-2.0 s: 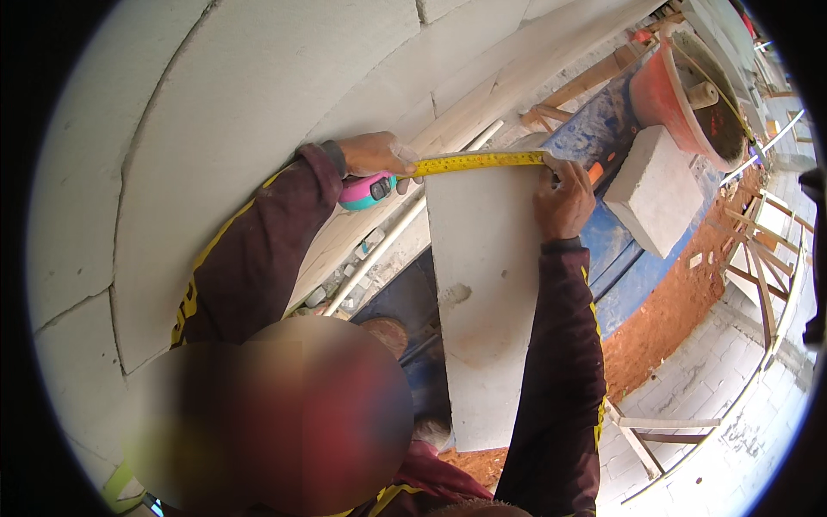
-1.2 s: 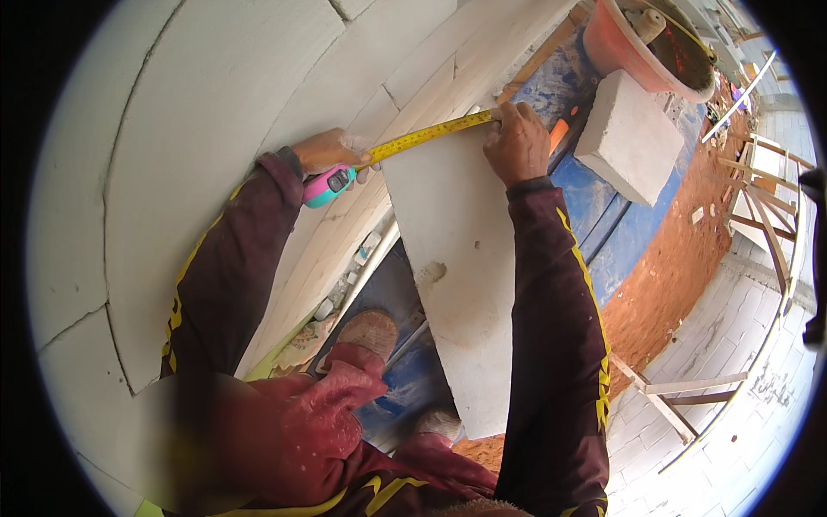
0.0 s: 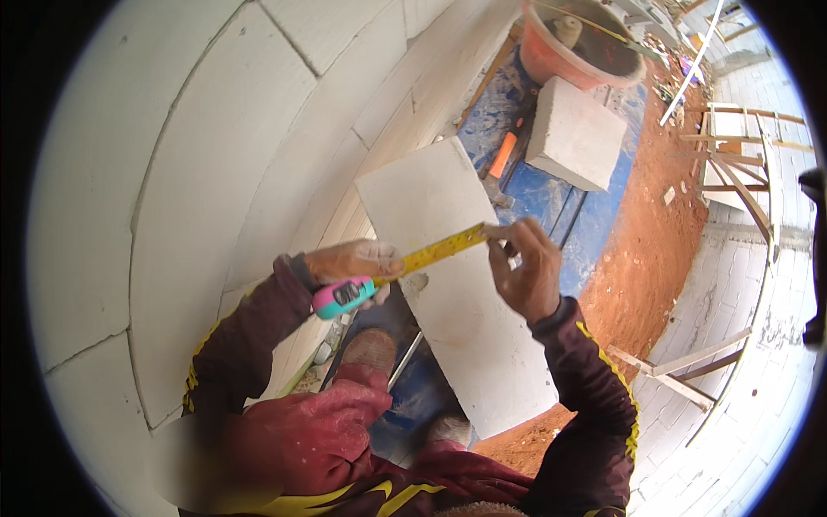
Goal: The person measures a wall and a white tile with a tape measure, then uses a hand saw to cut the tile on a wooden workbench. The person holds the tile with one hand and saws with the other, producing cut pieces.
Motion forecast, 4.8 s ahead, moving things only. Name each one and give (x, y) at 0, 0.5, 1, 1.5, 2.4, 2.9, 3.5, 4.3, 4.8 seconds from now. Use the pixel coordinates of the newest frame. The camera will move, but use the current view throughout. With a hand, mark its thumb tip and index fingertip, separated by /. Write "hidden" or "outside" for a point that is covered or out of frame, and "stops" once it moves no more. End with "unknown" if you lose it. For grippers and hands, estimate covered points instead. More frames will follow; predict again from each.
pink and teal tape measure: (345, 296) (333, 351) hidden hidden hidden hidden hidden hidden hidden
hand saw with orange handle: hidden hidden hidden outside outside (224, 497) outside (620, 318) (648, 324)
left hand: (399, 265)/(401, 278) (367, 313)/(359, 312) (307, 434)/(297, 432) (337, 451)/(330, 450) (222, 502)/(232, 486) (212, 481)/(221, 469) (235, 479)/(247, 463) (376, 317)/(373, 290) (391, 201)/(392, 199)
right hand: (492, 241)/(490, 234) (561, 406)/(556, 380) outside (583, 207)/(581, 202) (546, 221)/(541, 224) (399, 287)/(397, 266) (276, 465)/(250, 460) (675, 455)/(703, 410) (634, 409)/(641, 409)

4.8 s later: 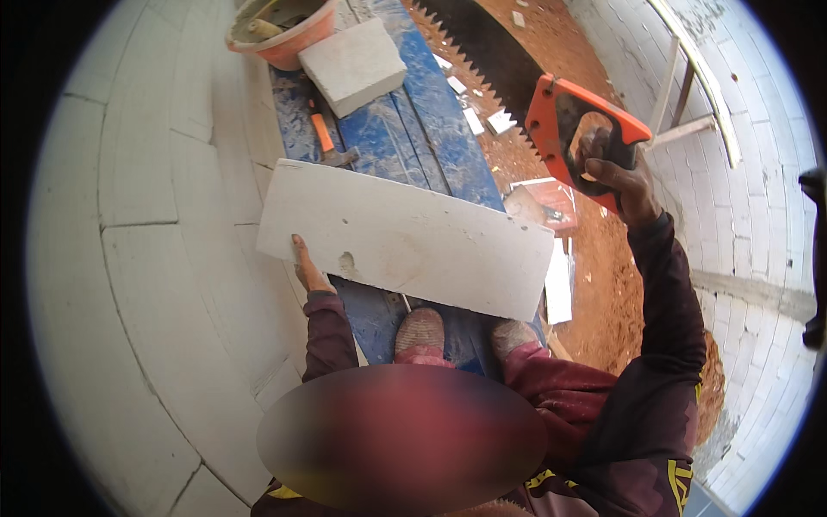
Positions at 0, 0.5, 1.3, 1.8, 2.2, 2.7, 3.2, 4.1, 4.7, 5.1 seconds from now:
long white concrete block: (403, 240) (409, 247) (412, 238) (479, 207) (479, 212) (485, 214) (485, 215) (497, 230) stops
hand saw with orange handle: (532, 103) (597, 171) (565, 224) (583, 279) (581, 277) (580, 279) (593, 268) (557, 308) stops
left hand: (296, 240)/(304, 238) (284, 246)/(288, 240) (282, 223)/(295, 206) (410, 117)/(412, 121) (413, 114)/(397, 131) (431, 137)/(386, 119) (478, 184)/(466, 150) (489, 180)/(471, 144) (489, 182)/(476, 145) (495, 188)/(495, 154)
right hand: (589, 168)/(600, 163) (588, 207)/(594, 214) (560, 262)/(560, 258) (559, 326)/(564, 319) (556, 330)/(564, 319) (541, 329)/(550, 321) (571, 332)/(584, 318) (545, 365)/(556, 352) (545, 363)/(556, 349) (544, 368)/(561, 344)

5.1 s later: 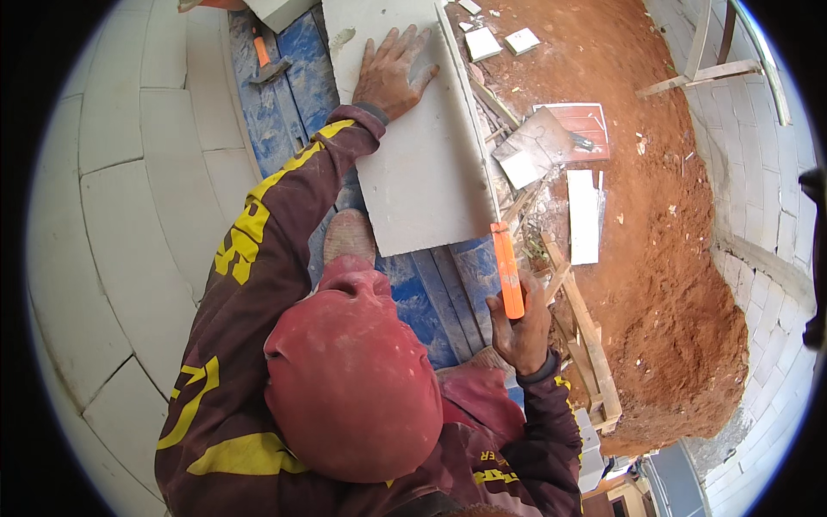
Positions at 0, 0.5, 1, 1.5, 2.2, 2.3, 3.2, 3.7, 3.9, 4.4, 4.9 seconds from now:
hand saw with orange handle: (494, 207) (489, 204) (489, 203) (490, 196) (484, 202) (484, 202) (480, 202) (480, 191) (483, 192) (477, 160) (478, 133)
right hand: (491, 302)/(514, 271) (488, 302)/(510, 264) (492, 298)/(512, 262) (492, 295)/(513, 256) (482, 303)/(504, 263) (483, 304)/(505, 261) (482, 305)/(504, 261) (479, 291)/(503, 250) (483, 294)/(505, 251) (474, 264)/(497, 216) (484, 221)/(507, 172)

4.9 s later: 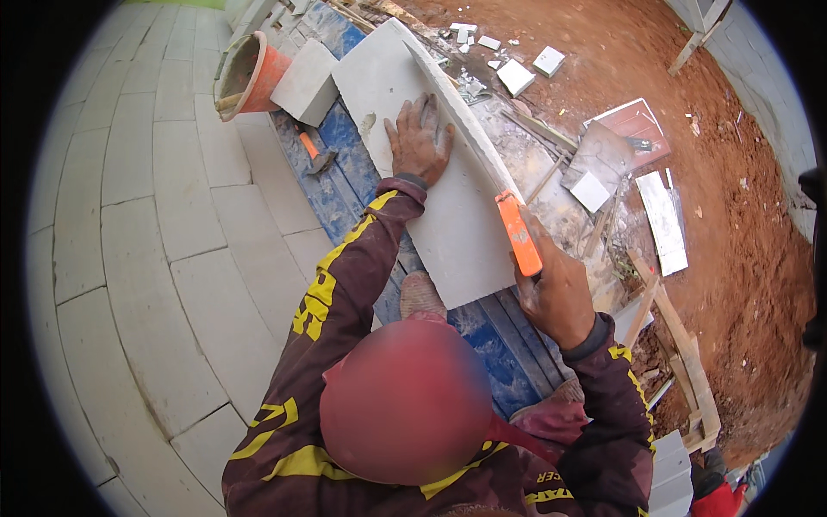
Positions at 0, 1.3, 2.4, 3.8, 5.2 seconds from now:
hand saw with orange handle: (494, 181) (447, 101) (471, 144) (507, 213) (529, 268)
left hand: (451, 130)/(431, 99) (458, 128)/(436, 99) (450, 128)/(430, 96) (430, 73)/(429, 84) (451, 117)/(461, 122)
right hand: (523, 261)/(528, 210) (474, 151)/(479, 112) (494, 210)/(499, 166) (529, 311)/(543, 251) (550, 376)/(564, 324)

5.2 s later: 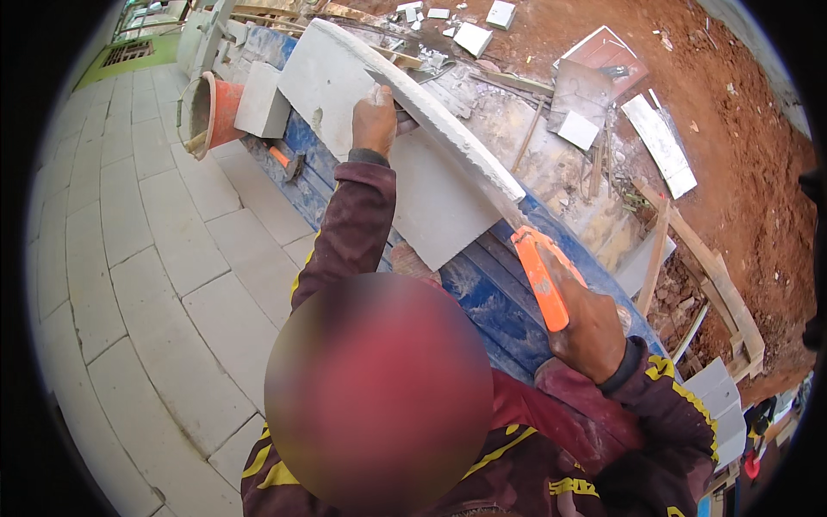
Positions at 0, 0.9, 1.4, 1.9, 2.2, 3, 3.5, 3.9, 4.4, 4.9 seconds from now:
hand saw with orange handle: (498, 207) (538, 255) (561, 285) (662, 250) (540, 176) (496, 197) (503, 196) stops
left hand: (384, 87)/(399, 89) (432, 121)/(447, 127) (468, 150)/(476, 150) (446, 166)/(407, 136) (410, 159)/(365, 144) (427, 166)/(382, 146) stops
right hand: (551, 319)/(547, 257) (589, 389)/(594, 329) (610, 420)/(611, 376) (676, 383)/(701, 335) (593, 293)/(598, 242) (551, 289)/(543, 254) (548, 286)/(546, 251) (546, 285)/(543, 248) (549, 293)/(545, 243) (546, 287)/(543, 240)

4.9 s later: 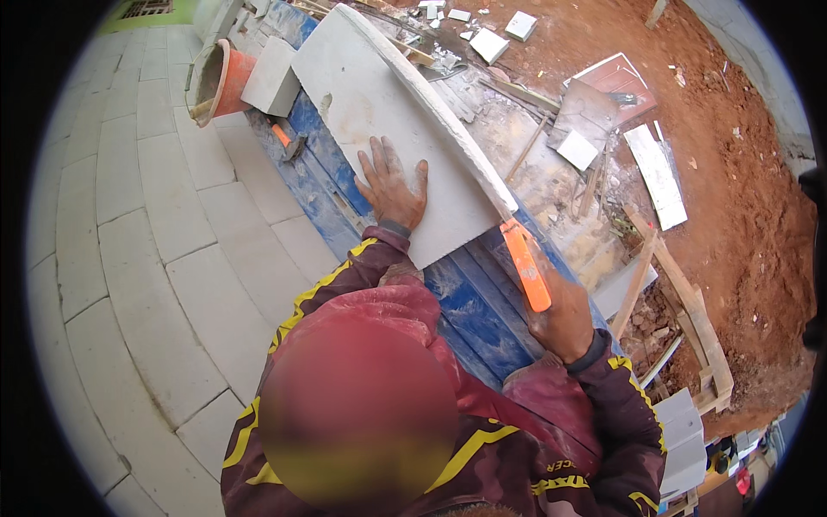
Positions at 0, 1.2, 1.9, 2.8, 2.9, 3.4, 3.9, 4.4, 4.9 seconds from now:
hand saw with orange handle: (496, 204) (558, 275) (483, 137) (366, 38) (369, 36) (365, 42) (302, 11) (298, 7) (324, 11)
left hand: (424, 166)/(382, 140) (429, 164)/(386, 139) (344, 109)/(320, 106) (364, 57)/(338, 48) (364, 57)/(338, 48) (367, 62)/(341, 51) (371, 63)/(343, 51) (367, 68)/(355, 49) (353, 60)/(335, 48)
right hand: (526, 299)/(530, 254) (589, 384)/(595, 349) (535, 243)/(543, 185) (386, 74)/(393, 47) (388, 72)/(396, 45) (388, 89)/(395, 53) (316, 22)/(324, 1) (300, 0)/(315, 9) (321, 17)/(349, 7)

